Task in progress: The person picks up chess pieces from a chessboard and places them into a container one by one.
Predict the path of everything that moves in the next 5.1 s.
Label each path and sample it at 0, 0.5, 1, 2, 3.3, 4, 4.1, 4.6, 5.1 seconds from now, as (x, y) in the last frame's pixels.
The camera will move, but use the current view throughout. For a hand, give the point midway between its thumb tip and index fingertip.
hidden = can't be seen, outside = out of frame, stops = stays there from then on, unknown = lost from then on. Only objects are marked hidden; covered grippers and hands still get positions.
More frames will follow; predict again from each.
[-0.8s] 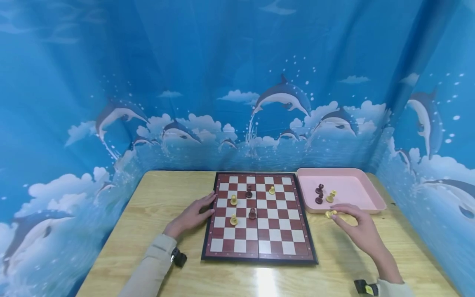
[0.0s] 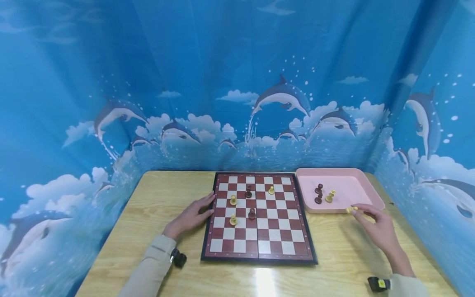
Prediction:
yellow chess pawn: (351, 210) (355, 200) (353, 194) (343, 190) (341, 205) stops
right hand: (352, 209) (357, 200) (355, 193) (343, 187) (347, 184) (321, 177) (316, 177) (289, 180) (274, 188)

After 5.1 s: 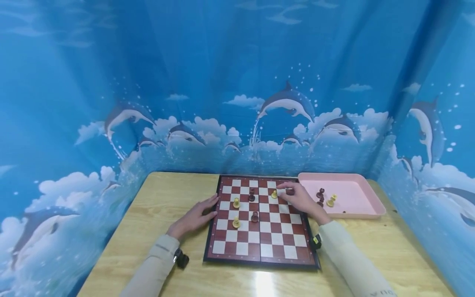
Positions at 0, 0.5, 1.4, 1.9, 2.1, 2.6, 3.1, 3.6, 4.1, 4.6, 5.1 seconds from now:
yellow chess pawn: (274, 195) (274, 195) (275, 196) (280, 192) (286, 196) (308, 204) (335, 207) (350, 204) (354, 199) (356, 197) (353, 195)
right hand: (277, 191) (273, 193) (273, 196) (279, 191) (285, 195) (308, 203) (336, 206) (351, 203) (354, 199) (358, 197) (354, 194)

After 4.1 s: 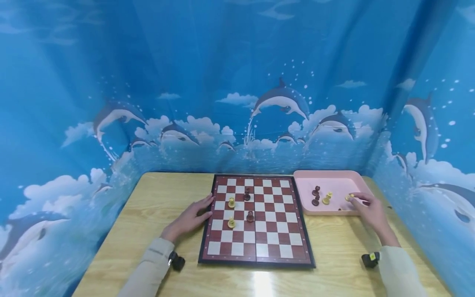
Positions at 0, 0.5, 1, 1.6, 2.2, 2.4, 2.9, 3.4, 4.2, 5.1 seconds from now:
right hand: (350, 197) (353, 195) (349, 192) (349, 192) (332, 194) (317, 196) (279, 200) (256, 210) (247, 217) (245, 213)

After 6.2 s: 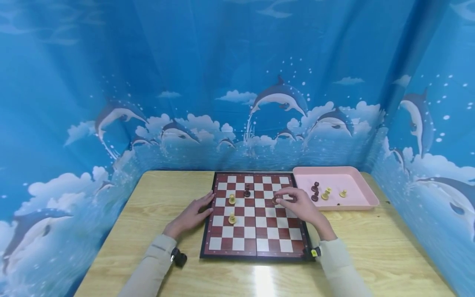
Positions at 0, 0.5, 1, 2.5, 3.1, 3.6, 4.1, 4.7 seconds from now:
dark brown chess pawn: (275, 200) (292, 197) (309, 197) (340, 181) (340, 183) (341, 184) (340, 187) (339, 187)
right hand: (275, 198) (292, 195) (310, 195) (341, 179) (341, 181) (340, 183) stops

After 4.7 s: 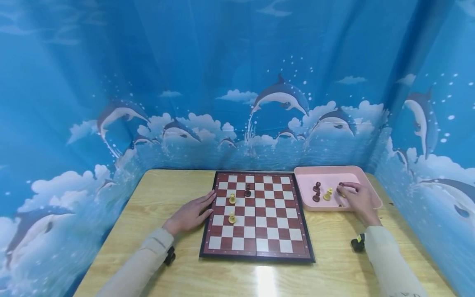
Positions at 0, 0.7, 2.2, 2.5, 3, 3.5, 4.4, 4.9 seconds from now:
dark brown chess pawn: (247, 191) (247, 191) (247, 191) (247, 191) (247, 191) (247, 191) (256, 191) (275, 189)
right hand: (339, 185) (340, 178) (266, 188) (253, 189) (246, 190) (245, 192) (256, 190) (274, 185)

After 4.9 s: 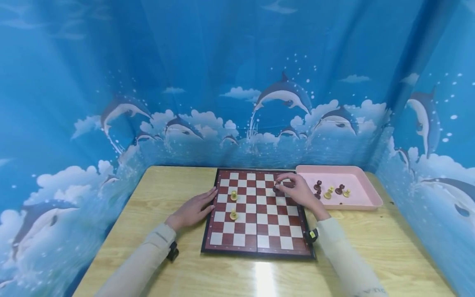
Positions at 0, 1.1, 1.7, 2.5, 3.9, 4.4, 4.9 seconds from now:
dark brown chess pawn: (276, 186) (314, 181) (327, 180) stops
right hand: (276, 183) (315, 175) (329, 174) (331, 175) (294, 184) (258, 199) (235, 211)

